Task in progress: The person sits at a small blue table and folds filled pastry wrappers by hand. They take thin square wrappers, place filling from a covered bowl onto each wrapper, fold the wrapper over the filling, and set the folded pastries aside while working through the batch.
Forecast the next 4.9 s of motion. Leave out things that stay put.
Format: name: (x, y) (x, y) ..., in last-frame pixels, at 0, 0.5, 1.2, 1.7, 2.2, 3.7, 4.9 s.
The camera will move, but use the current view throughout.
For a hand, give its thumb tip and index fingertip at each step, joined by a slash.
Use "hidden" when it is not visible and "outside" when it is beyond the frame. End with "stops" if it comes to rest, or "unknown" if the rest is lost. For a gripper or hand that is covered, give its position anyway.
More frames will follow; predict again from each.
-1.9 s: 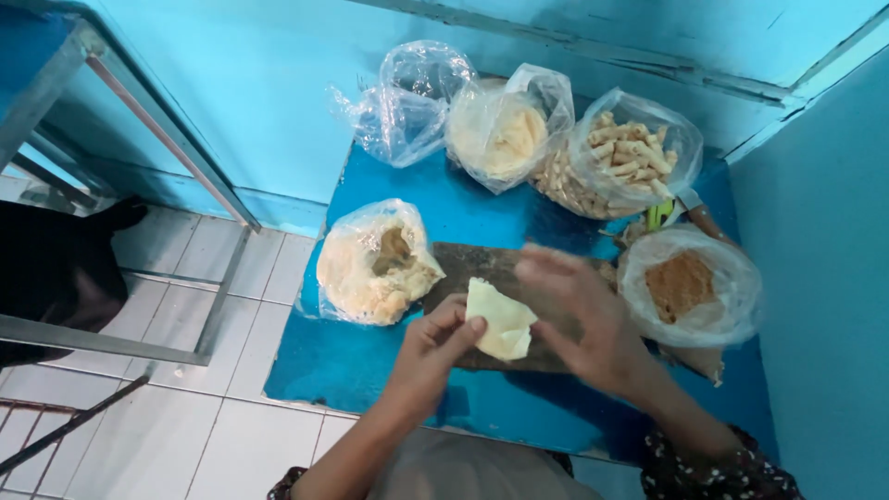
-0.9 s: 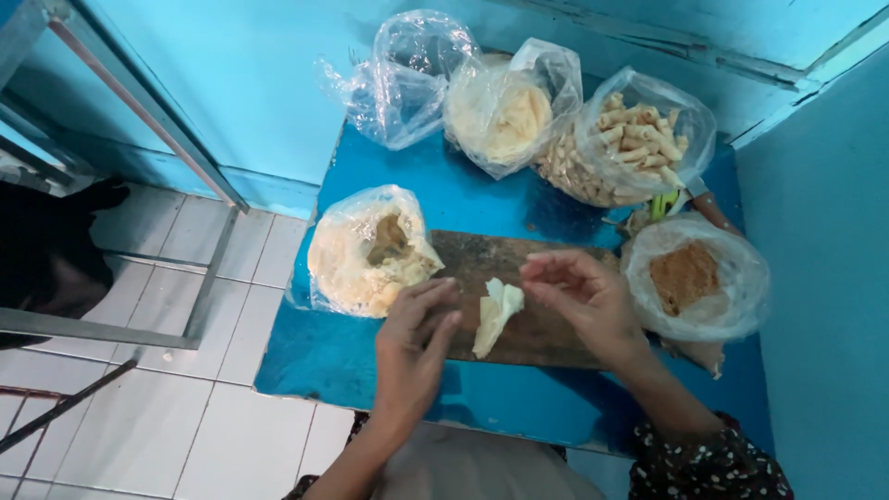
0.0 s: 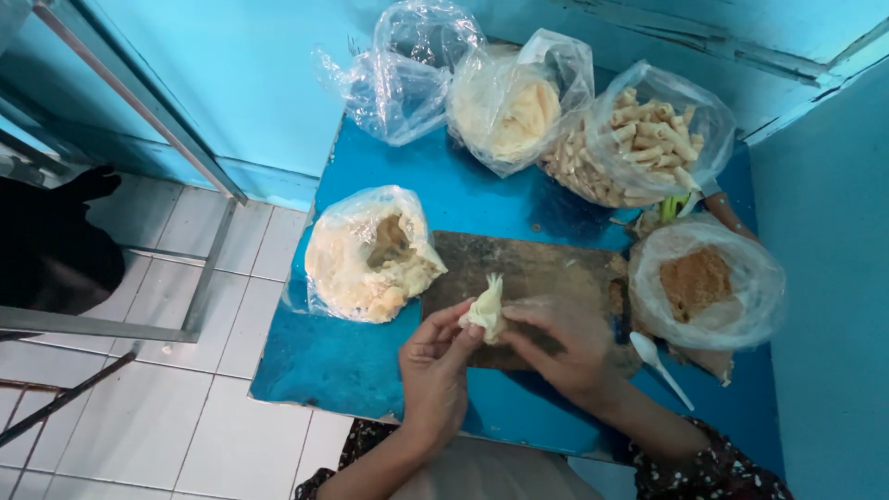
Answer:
stack of thin pastry wrappers: (486, 310) (524, 304) (504, 326) (503, 337) (479, 329) (463, 300) (420, 323)
left hand: (476, 327)/(473, 302) (494, 348)/(474, 297) (466, 334)/(498, 322) (488, 345)/(492, 337) (459, 341)/(476, 322) (468, 351)/(446, 307) (397, 342)/(404, 327)
right hand: (507, 337)/(512, 310) (555, 306)/(548, 279) (530, 317)/(522, 303) (529, 325)/(523, 298) (525, 367)/(538, 342) (483, 285)/(484, 238) (466, 349)/(471, 320)

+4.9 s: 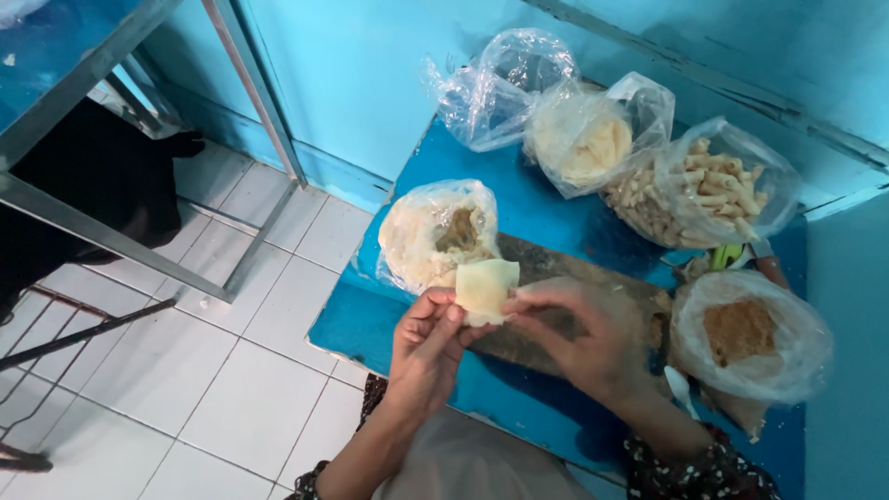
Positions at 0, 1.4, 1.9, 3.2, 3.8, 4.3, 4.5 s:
stack of thin pastry wrappers: (485, 290) (458, 287) (462, 300) (461, 316) (482, 317) (504, 314) (502, 314)
left hand: (455, 308)/(463, 297) (438, 313)/(441, 284) (455, 323)/(453, 304) (438, 321)/(466, 308) (483, 327)/(482, 320) (506, 326)/(508, 317) (502, 322)/(502, 315)
right hand: (518, 325)/(530, 298) (479, 344)/(483, 334) (486, 311)/(496, 285) (487, 352)/(461, 329) (497, 344)/(495, 316) (524, 334)/(528, 309) (518, 320)/(518, 298)

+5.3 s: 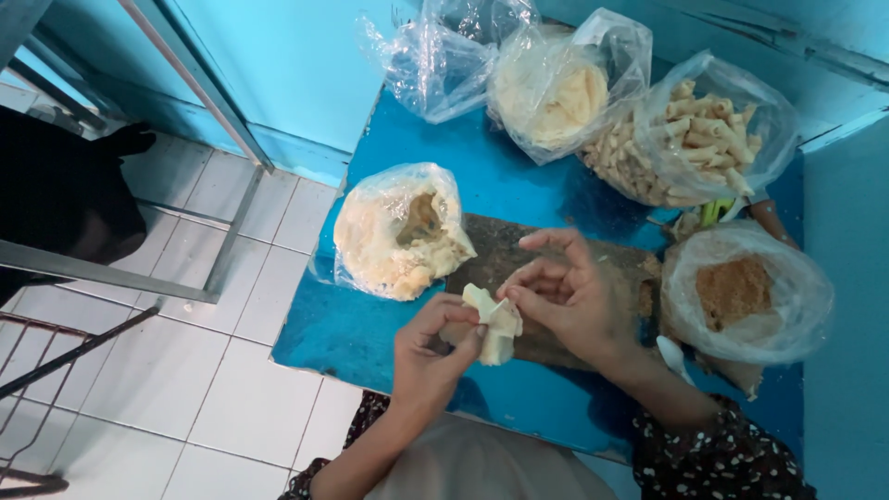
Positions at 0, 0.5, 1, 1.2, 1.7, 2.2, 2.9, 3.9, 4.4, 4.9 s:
stack of thin pastry wrappers: (493, 324) (487, 324) (467, 356) (439, 364) (426, 377) (460, 355) (476, 349) (475, 347) (480, 355) (464, 350)
fan-shaped pastry wrapper: hidden hidden (522, 289) (515, 298) (514, 294) (517, 312) (505, 312) stops
wooden-handled kitchen knife: (760, 206) (760, 206) (760, 206) (760, 206) (760, 206) (760, 206) (760, 206) (800, 219) (836, 222) (541, 384)
left hand: (482, 332)/(479, 323) (468, 342)/(465, 328) (460, 344)/(457, 348) (424, 341)/(429, 353) (404, 361)/(410, 373) (452, 364)/(449, 351) (477, 337)/(471, 302) (471, 328)/(470, 314) (470, 353)/(488, 327) (452, 375)/(468, 336)
right hand: (515, 294)/(523, 244) (511, 291)/(521, 246) (529, 255)/(527, 226) (527, 267)/(523, 230) (538, 261)/(539, 224) (508, 336)/(517, 268) (588, 315)/(599, 254) (832, 290)/(851, 270) (860, 248)/outside (587, 453)/(600, 414)

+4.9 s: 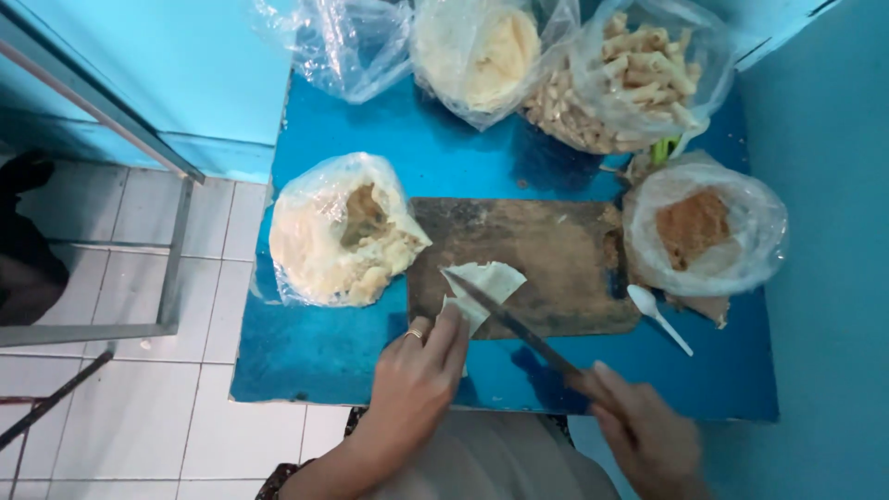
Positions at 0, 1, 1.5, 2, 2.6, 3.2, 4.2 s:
stack of thin pastry wrappers: (457, 331) (461, 333) (460, 352) (466, 367) (422, 401) (389, 420) (382, 413)
wooden-handled kitchen knife: (542, 349) (520, 348) (801, 289) (765, 159) (723, 142) stops
left hand: (450, 359)/(459, 316) (453, 353)/(466, 306) (442, 351)/(459, 324) (460, 349)/(471, 320) (426, 376)/(431, 340) (395, 393)/(399, 358) (387, 387)/(394, 353)
right hand: (598, 404)/(606, 364) (568, 411)/(565, 371) (804, 372)/(830, 346) (794, 181)/(771, 168) (765, 187)/(768, 149) (485, 292)/(460, 277) (510, 267)/(509, 245)

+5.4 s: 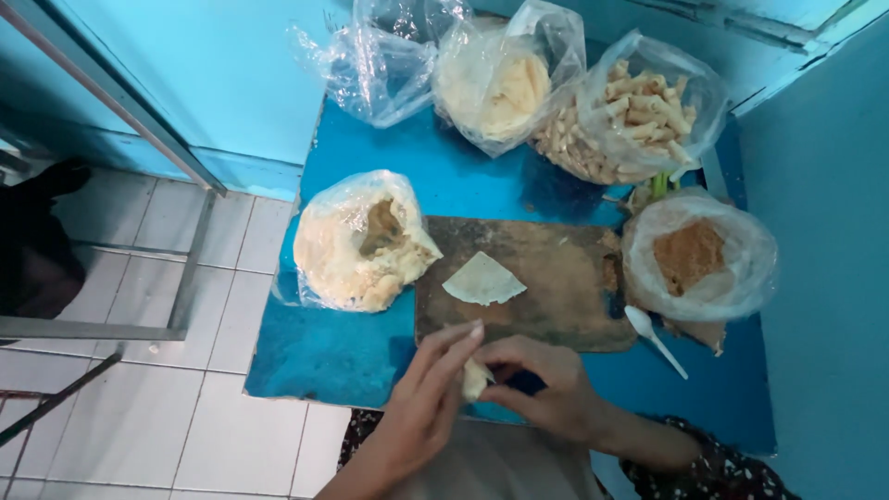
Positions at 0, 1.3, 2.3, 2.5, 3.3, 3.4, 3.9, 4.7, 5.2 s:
stack of thin pastry wrappers: (474, 379) (464, 378) (460, 389) (458, 392) (441, 386) (434, 384) (378, 355) stops
fan-shaped pastry wrapper: hidden (447, 329) (445, 338) (443, 338) (470, 360) (466, 358) (486, 379) (502, 285) (503, 275)
left hand: (456, 375)/(477, 331) (446, 374)/(468, 349) (439, 390)/(466, 362) (435, 390)/(461, 365) (426, 386)/(433, 333) (409, 391)/(422, 339) (433, 364)/(434, 314) (487, 292)/(495, 267) (478, 323)/(486, 279)
right hand: (482, 396)/(478, 351) (540, 256)/(530, 232) (450, 271)/(435, 213) (485, 247)/(475, 209) (505, 364)/(504, 330) (490, 370)/(493, 336) (509, 377)/(498, 329) (536, 294)/(522, 274) (517, 316)/(507, 292)

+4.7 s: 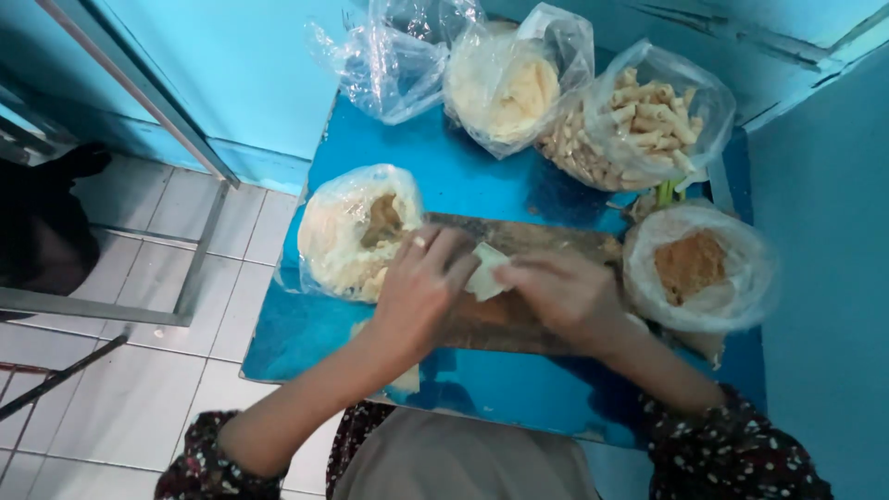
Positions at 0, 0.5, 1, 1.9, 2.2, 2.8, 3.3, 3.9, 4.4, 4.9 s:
left hand: (468, 286)/(476, 261) (460, 318)/(470, 275) (459, 325)/(464, 286) (467, 335)/(453, 300) (469, 340)/(451, 295) (471, 336)/(455, 288) (472, 340)/(456, 301) (473, 346)/(457, 299) (453, 333)/(450, 310) (447, 310)/(440, 297)
right hand: (517, 291)/(503, 270) (500, 313)/(489, 288) (472, 266)/(424, 241) (437, 244)/(408, 252) (507, 248)/(465, 234) (475, 294)/(455, 259) (422, 180)/(376, 191) (634, 218)/(673, 190) (656, 289)/(658, 260) (612, 274)/(642, 237)

